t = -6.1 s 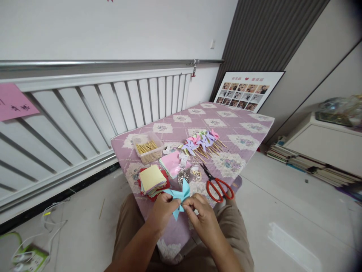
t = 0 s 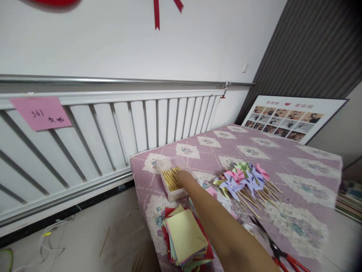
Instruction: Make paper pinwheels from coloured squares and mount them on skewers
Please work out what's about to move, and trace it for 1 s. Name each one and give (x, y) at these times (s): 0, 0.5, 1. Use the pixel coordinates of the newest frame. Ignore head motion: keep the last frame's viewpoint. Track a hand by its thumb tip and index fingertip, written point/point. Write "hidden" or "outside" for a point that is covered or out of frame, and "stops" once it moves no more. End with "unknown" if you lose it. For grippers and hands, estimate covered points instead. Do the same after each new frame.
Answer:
right hand: (174, 177)/(175, 173) (177, 172)/(179, 169) (242, 259)/(235, 262)

